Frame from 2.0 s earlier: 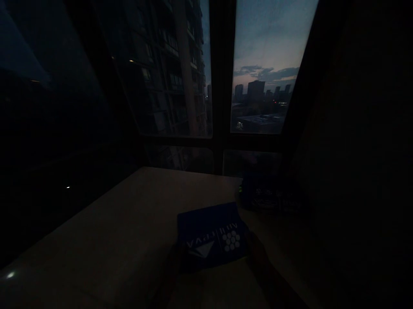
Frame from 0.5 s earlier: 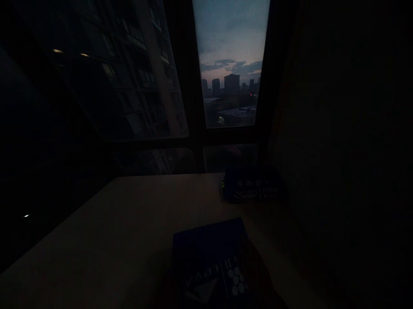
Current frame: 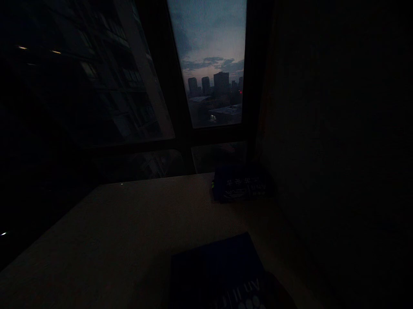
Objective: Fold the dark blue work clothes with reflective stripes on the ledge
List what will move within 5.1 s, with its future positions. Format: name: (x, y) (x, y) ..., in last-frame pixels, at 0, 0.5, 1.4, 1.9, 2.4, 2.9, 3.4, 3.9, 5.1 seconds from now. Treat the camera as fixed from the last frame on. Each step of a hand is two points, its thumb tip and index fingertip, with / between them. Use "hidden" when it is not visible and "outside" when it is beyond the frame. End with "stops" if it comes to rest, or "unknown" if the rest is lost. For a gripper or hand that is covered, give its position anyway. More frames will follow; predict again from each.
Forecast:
blue work shirt with white logo and reflective stripes: (215, 265) (229, 259) (246, 179) stops

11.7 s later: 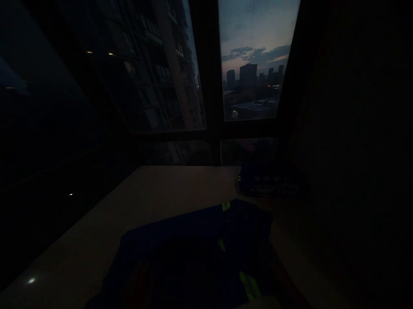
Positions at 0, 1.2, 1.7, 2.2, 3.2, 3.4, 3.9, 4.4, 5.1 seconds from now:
blue work shirt with white logo and reflective stripes: (197, 256) (204, 241) (202, 239) (202, 245) (204, 246) (204, 247) (205, 248) (204, 249) (203, 251)
left hand: (146, 276)/(147, 264) (181, 279)/(180, 265) unknown
right hand: (252, 251)/(252, 242) (216, 285)/(209, 267) (238, 228)/(233, 228) (259, 243)/(258, 234) (238, 260)/(233, 248) (215, 274)/(212, 258) (222, 273)/(217, 275) unknown

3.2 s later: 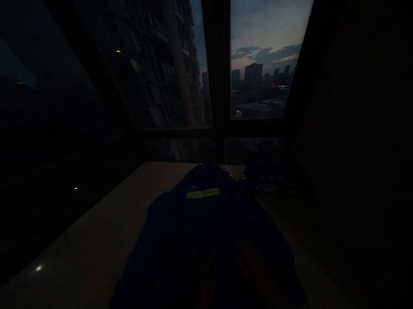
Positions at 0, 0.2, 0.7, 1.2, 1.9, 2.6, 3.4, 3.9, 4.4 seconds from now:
blue work shirt with white logo and reflective stripes: (208, 240) (208, 241) (209, 243) (207, 244) (206, 246) (209, 243) (211, 244) (210, 247) (211, 250)
left hand: (211, 268)/(213, 253) (209, 259)/(215, 250) (216, 275)/(215, 262) (211, 267)/(215, 261) (211, 266)/(213, 261) (211, 243)/(210, 233) (212, 243)/(213, 237) (211, 243)/(214, 239) (190, 249)/(195, 242)
right hand: (242, 256)/(236, 244) (218, 268)/(215, 253) (225, 267)/(220, 270) unknown

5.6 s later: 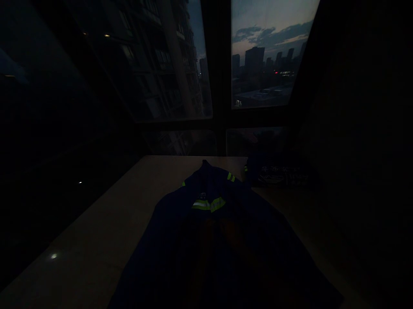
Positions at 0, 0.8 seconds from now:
left hand: (217, 227)/(216, 223) (190, 239)/(196, 233)
right hand: (220, 223)/(218, 224) (238, 215)/(235, 214)

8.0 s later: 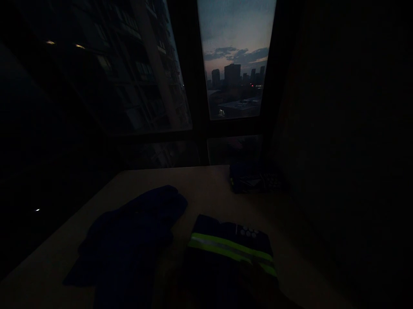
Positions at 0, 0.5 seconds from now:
left hand: (185, 272)/(180, 263) (192, 267)/(187, 258)
right hand: (249, 308)/(236, 280) (239, 255)/(228, 248)

